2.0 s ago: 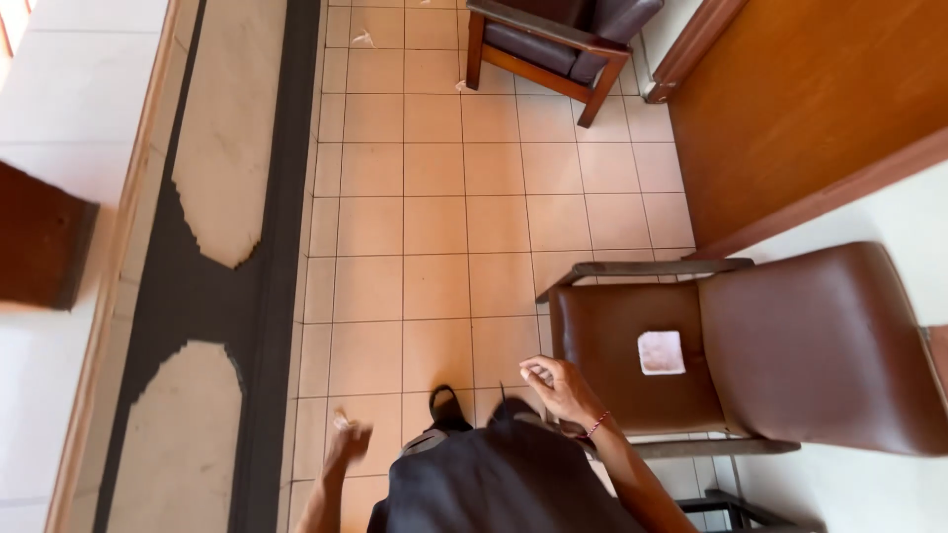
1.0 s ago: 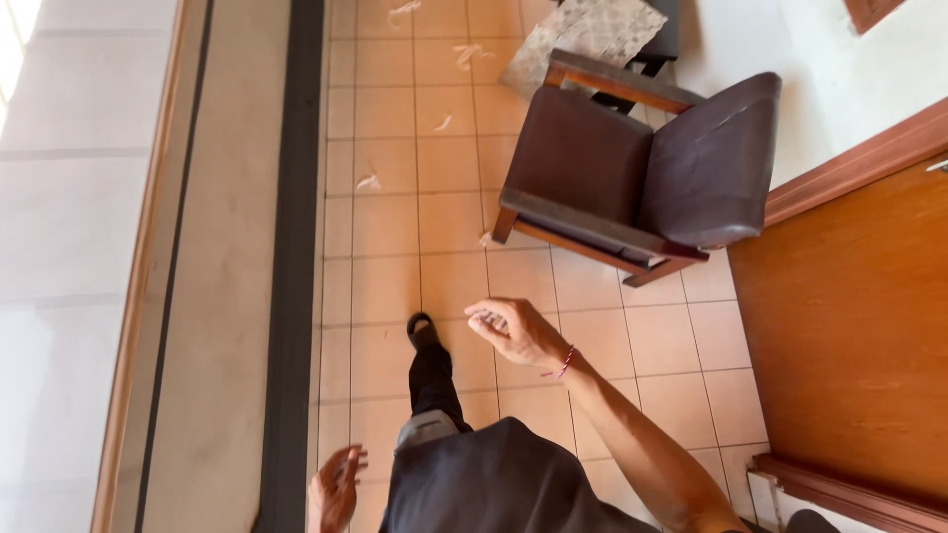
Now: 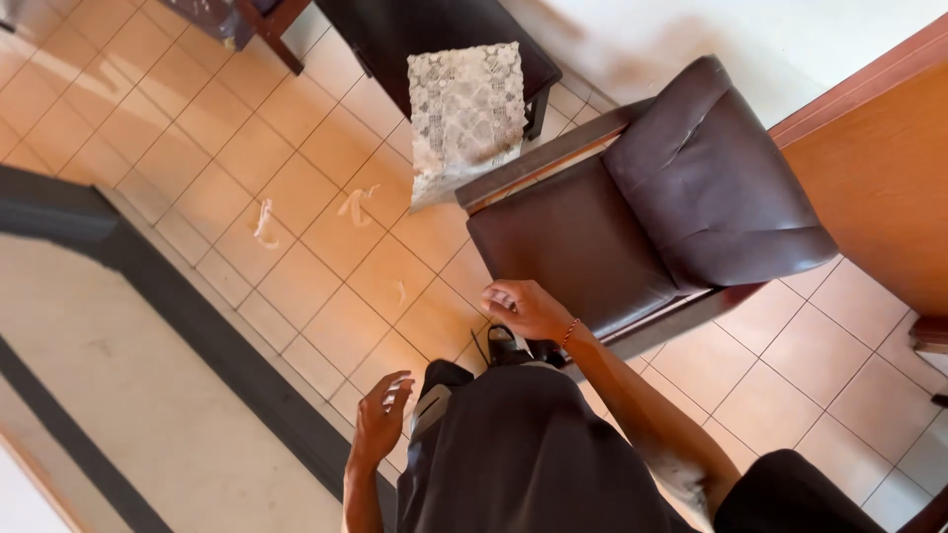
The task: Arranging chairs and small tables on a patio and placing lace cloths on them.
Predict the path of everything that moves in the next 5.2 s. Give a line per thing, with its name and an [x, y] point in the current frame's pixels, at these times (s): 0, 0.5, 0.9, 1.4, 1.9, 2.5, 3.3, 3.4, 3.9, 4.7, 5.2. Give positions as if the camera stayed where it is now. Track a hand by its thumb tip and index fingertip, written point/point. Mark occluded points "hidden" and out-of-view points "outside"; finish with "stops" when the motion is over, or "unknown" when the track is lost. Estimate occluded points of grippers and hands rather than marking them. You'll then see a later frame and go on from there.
dark leather armchair with cracked backrest: [644, 225] [644, 225] [644, 225] [644, 225] [644, 225] [639, 229] [657, 187] [658, 183] [648, 177] [650, 170] [650, 169]
left hand: [410, 379]/[410, 369] [421, 142]/[425, 145] [487, 66]/[490, 71] [572, 133]/[569, 135] [616, 130]/[619, 116] [625, 109]/[607, 120] [607, 74]/[587, 95] [604, 74]/[582, 96] [602, 70]/[583, 92] [608, 63]/[588, 86] [612, 60]/[592, 80]
right hand: [487, 302]/[489, 300] [487, 168]/[493, 171] [529, 166]/[534, 174] [644, 284]/[646, 292] [712, 308]/[716, 323] [722, 306]/[692, 320] [781, 233]/[747, 256] [783, 226]/[751, 248] [773, 214]/[745, 238] [775, 201]/[749, 225] [773, 199]/[748, 223]

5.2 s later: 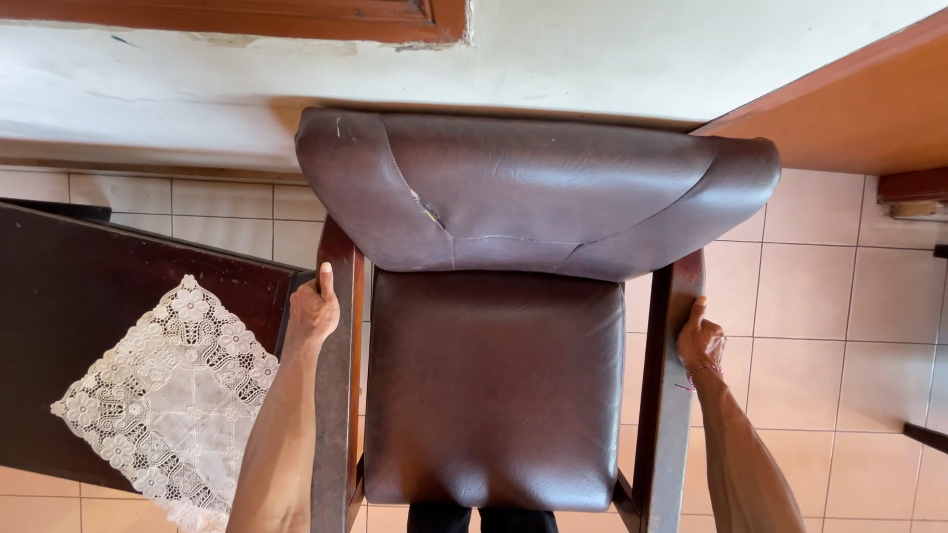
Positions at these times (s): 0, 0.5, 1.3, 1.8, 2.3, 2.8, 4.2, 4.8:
dark leather armchair with cracked backrest: [507, 299] [507, 294] [463, 328] stops
white floral lace cloth: [178, 403] [178, 403] [178, 403] [178, 403] [178, 403] [166, 388] [45, 507] [27, 333]
left hand: [329, 261]/[331, 286] [330, 257]/[329, 284] outside outside [72, 485]/[78, 435] [67, 429]/[83, 387] outside outside
right hand: [702, 295]/[688, 341] [702, 289]/[689, 331] outside outside [115, 512]/[143, 473] [94, 450]/[118, 416] outside outside

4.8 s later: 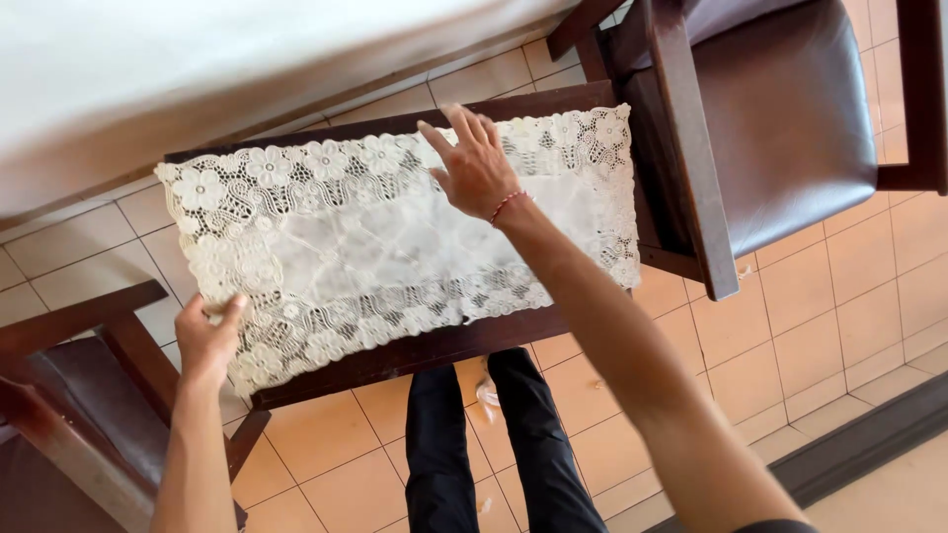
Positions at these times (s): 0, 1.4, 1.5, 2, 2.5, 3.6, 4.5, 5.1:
white floral lace cloth: [407, 240] [411, 233] [411, 231] [426, 228] stops
small dark wooden table: [407, 249] [407, 249] [407, 249] [407, 249] [429, 230] stops
left hand: [246, 299]/[236, 316] [298, 280]/[264, 246] [299, 280]/[267, 247] [303, 278]/[270, 245] [196, 250]/[193, 258] [183, 227]/[205, 259] [187, 227]/[203, 245] [185, 227]/[195, 242]
right hand: [431, 168]/[422, 123] [555, 230]/[577, 196] [553, 230]/[577, 196] [556, 229]/[581, 192] [608, 180]/[631, 174] [614, 163]/[616, 176] [613, 161]/[613, 180] [613, 164]/[615, 184]

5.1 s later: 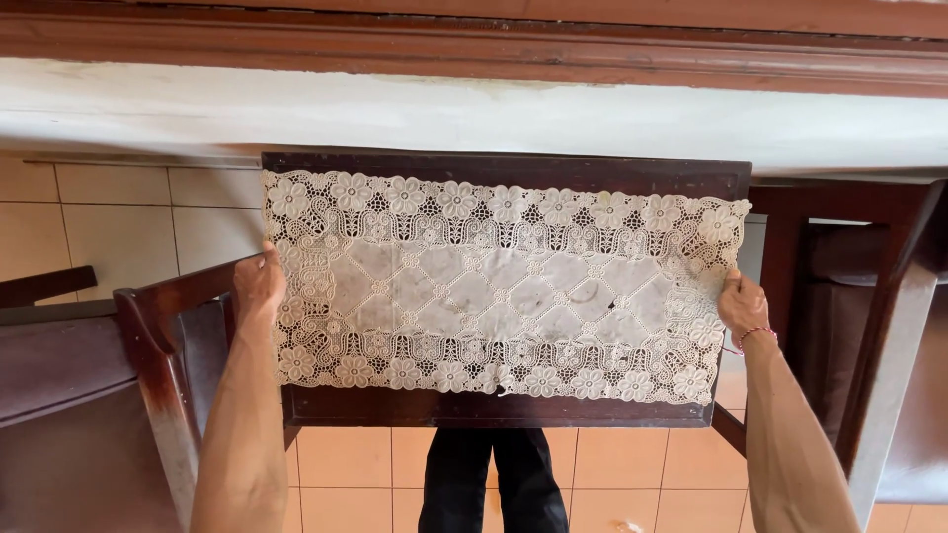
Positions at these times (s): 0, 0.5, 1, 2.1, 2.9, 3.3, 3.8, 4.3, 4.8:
left hand: [268, 242]/[273, 255] [269, 243]/[278, 258] [364, 313]/[331, 273] [379, 455]/[332, 416] outside outside outside outside outside
right hand: [733, 270]/[727, 289] [731, 269]/[724, 285] [639, 324]/[667, 286] [607, 405]/[640, 365] outside outside outside outside [97, 474]/[142, 449]

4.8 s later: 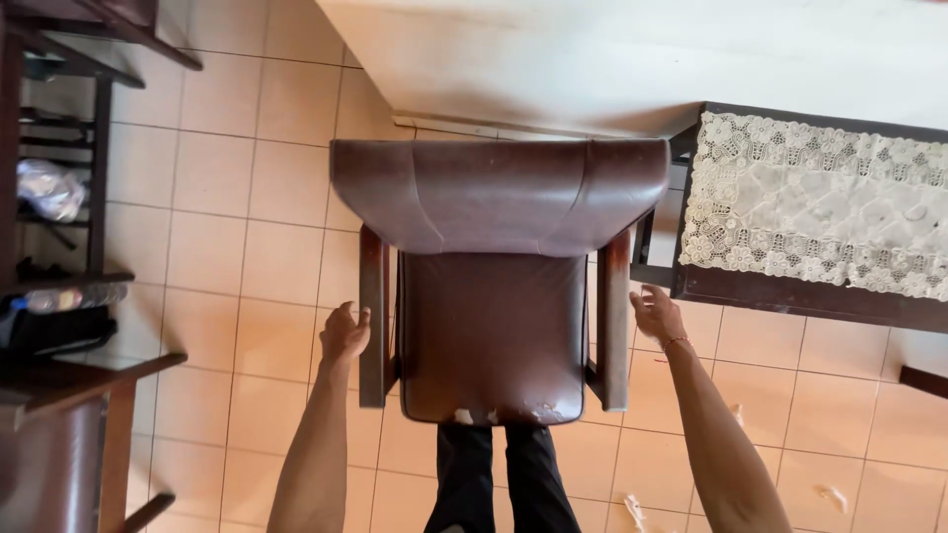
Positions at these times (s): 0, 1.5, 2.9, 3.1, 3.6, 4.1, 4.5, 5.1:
dark leather armchair with peeling seat: [496, 266] [509, 198] [512, 176] [513, 172] [516, 163] stops
left hand: [370, 308]/[357, 303] [371, 155]/[370, 189] [382, 134]/[381, 170] [384, 132]/[381, 166] [384, 125]/[382, 159] [420, 158]/[400, 129] [403, 263]/[385, 235] [450, 364]/[440, 353]
right hand: [633, 293]/[643, 286] [654, 204]/[647, 243] [650, 179]/[642, 219] [651, 174]/[643, 213] [651, 166]/[644, 206] [616, 183]/[645, 157] [593, 309]/[624, 283] [600, 461]/[594, 458]

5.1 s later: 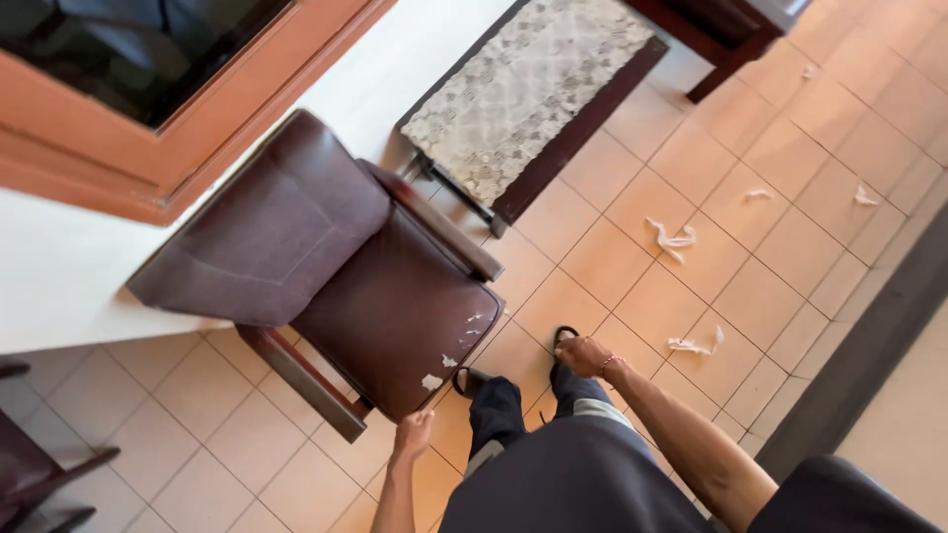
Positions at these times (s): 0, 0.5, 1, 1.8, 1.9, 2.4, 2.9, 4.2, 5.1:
left hand: [430, 410]/[422, 411] [481, 353]/[476, 364] [639, 251]/[628, 257] outside outside outside outside outside outside
right hand: [558, 352]/[559, 354] [698, 351]/[693, 352] [829, 292]/[815, 293] outside outside outside outside outside outside

